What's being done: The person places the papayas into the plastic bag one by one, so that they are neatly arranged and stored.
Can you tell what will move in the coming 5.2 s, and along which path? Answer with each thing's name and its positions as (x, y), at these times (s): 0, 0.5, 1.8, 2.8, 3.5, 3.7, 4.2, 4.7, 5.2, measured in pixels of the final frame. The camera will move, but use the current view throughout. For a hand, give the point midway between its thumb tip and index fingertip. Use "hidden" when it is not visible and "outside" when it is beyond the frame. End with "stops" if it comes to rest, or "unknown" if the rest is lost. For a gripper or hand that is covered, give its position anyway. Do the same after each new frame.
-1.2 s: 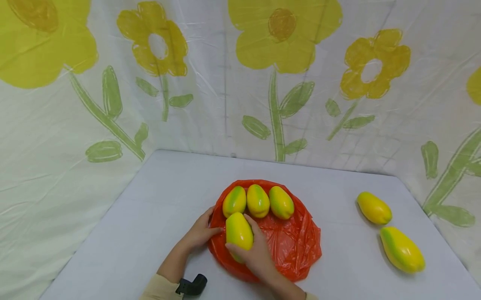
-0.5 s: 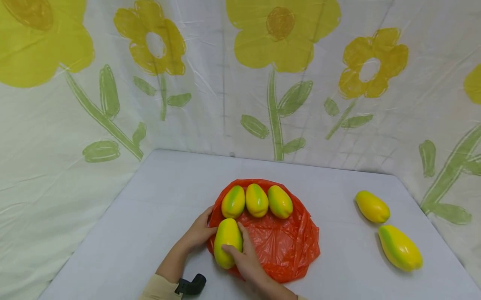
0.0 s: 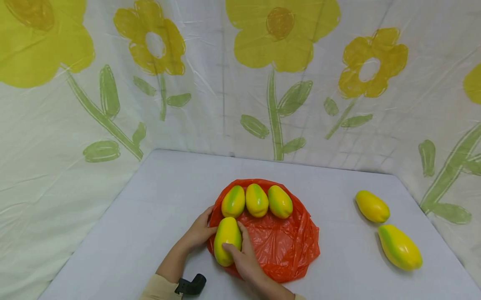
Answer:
right hand: (228, 231) (227, 231) (230, 229) (310, 209) (394, 217) (408, 223) (415, 236) (407, 238) (396, 233)

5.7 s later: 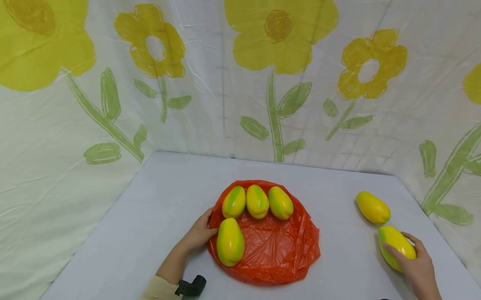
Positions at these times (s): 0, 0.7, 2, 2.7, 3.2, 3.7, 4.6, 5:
yellow-green papaya: (397, 248) (400, 247) (373, 234) (351, 225) (319, 220) (295, 222) (261, 239) (257, 242)
right hand: (396, 238) (400, 235) (374, 221) (351, 212) (320, 208) (295, 211) (259, 228) (256, 230)

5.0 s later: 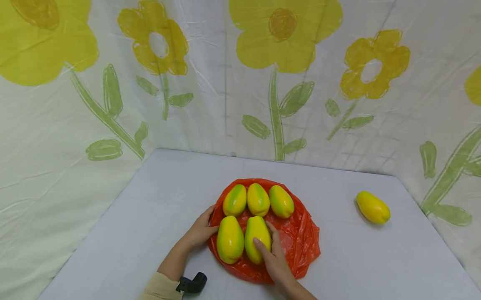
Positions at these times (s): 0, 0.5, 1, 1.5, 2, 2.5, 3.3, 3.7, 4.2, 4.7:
right hand: (257, 228) (257, 228) (257, 227) (257, 227) (267, 220) (305, 200) (356, 187) (376, 190) (380, 198) (372, 198)

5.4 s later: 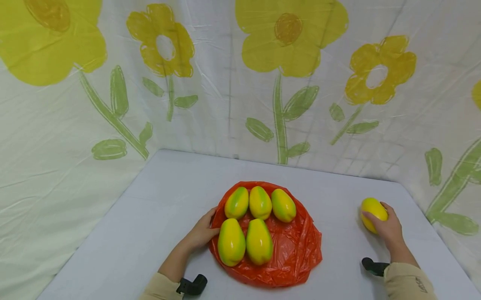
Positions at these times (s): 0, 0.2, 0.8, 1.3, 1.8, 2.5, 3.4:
yellow-green papaya: (374, 215) (374, 215) (375, 216) (366, 213) (343, 215) (317, 223) hidden
right hand: (374, 206) (374, 205) (376, 205) (365, 204) (341, 205) (313, 211) unknown

